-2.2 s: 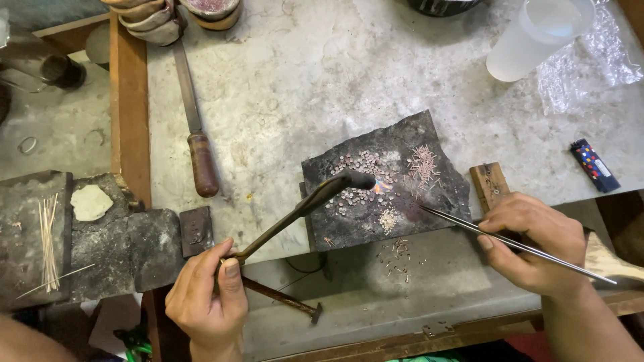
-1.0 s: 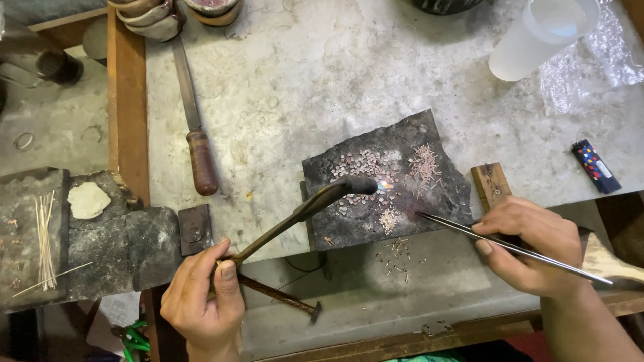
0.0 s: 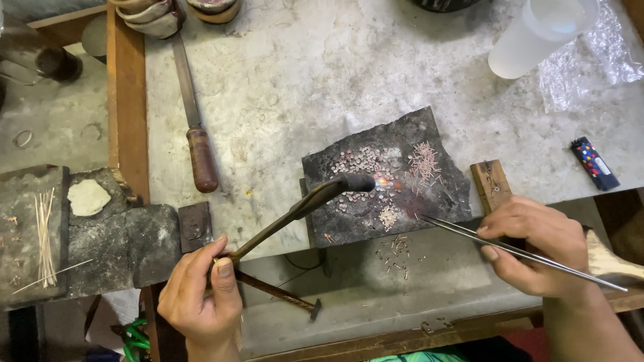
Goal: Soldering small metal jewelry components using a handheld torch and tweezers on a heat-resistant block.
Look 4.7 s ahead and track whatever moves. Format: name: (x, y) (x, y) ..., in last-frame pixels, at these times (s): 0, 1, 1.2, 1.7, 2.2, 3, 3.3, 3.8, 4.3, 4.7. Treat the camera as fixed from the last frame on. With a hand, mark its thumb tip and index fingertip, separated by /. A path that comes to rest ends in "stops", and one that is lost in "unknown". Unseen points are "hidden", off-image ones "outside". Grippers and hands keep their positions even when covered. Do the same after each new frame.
left hand: (222, 260)/(221, 243) (240, 262)/(236, 243) (234, 261)/(231, 243) (225, 259)/(224, 244) (222, 260)/(221, 244) (259, 260)/(258, 243) (264, 263)/(262, 244) (257, 263)/(254, 245) stops
right hand: (481, 245)/(482, 236) (473, 242)/(478, 233) (474, 241)/(479, 231) (465, 243)/(469, 239) (475, 244)/(483, 235) (476, 242)/(482, 235) (472, 240)/(477, 232) (478, 239)/(484, 229) (480, 241)/(493, 227) (485, 239)/(495, 226)

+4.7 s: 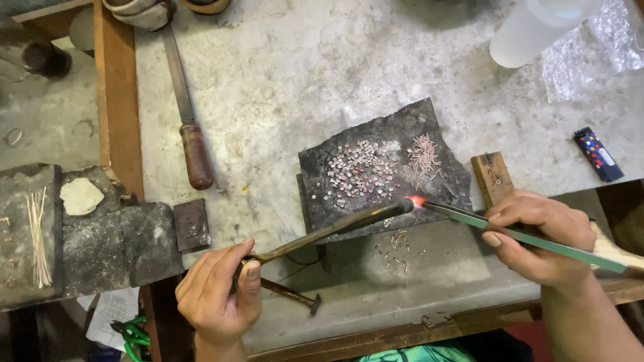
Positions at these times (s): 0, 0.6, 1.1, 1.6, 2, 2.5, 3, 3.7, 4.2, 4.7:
left hand: (254, 264)/(251, 245) (207, 262)/(206, 243) (216, 266)/(213, 246) (254, 259)/(252, 241) (255, 260)/(251, 241) (257, 259)/(254, 241) (257, 259)/(253, 239) (260, 258)/(256, 237) (254, 258)/(249, 237) (220, 255)/(219, 236)
right hand: (486, 234)/(497, 220) (471, 240)/(476, 231) (465, 238)/(471, 232) (476, 234)/(485, 227) (475, 233)/(484, 227) (482, 229)/(492, 222) (485, 229)/(496, 220) (484, 228)/(493, 219) (485, 229)/(490, 219) (463, 219)/(469, 207)

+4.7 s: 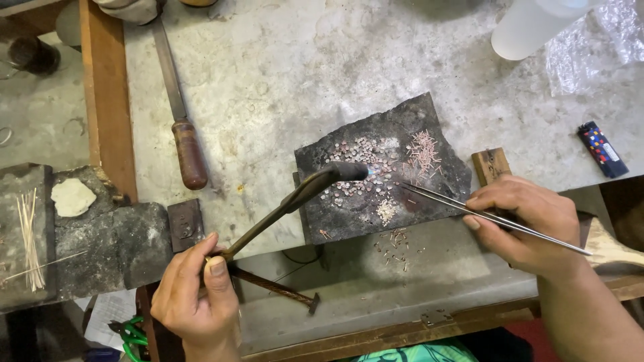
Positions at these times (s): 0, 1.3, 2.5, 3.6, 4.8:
left hand: (213, 258)/(212, 238) (239, 258)/(234, 239) (212, 254)/(210, 236) (221, 253)/(217, 237) (232, 250)/(228, 234)
right hand: (463, 218)/(469, 206) (475, 232)/(482, 224) (470, 233)/(479, 221) (478, 242)/(490, 234) (479, 252)/(491, 244)

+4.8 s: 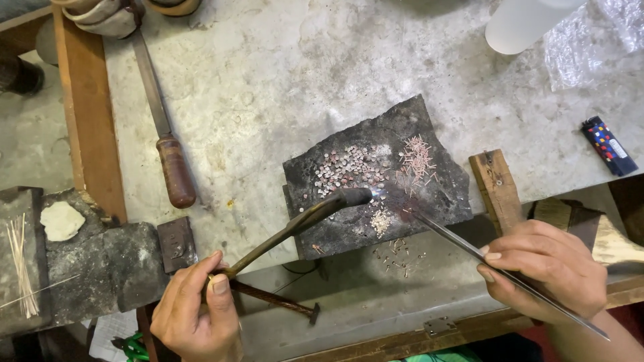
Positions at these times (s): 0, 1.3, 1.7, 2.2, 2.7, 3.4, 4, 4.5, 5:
right hand: (478, 264)/(490, 256) (469, 258)/(480, 249) (471, 252)/(478, 243) stops

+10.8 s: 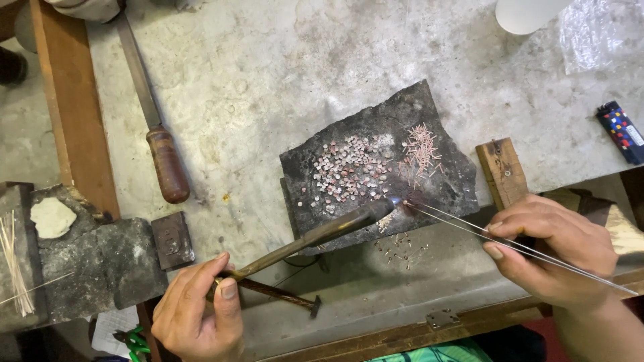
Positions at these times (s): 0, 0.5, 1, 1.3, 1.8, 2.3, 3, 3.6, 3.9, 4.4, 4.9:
left hand: (227, 277)/(224, 257) (229, 278)/(226, 257) (230, 277)/(227, 256) (233, 278)/(229, 257) (239, 278)/(234, 257) (237, 278)/(233, 258) (251, 278)/(246, 253) (256, 275)/(251, 251) (254, 275)/(249, 251) (238, 281)/(231, 256) (251, 277)/(245, 254)
right hand: (482, 242)/(497, 230) (484, 243)/(497, 231) (482, 238)/(497, 228) (483, 238)/(497, 227) (483, 238)/(496, 228) (486, 239)/(501, 229) (492, 238)/(505, 225) stops

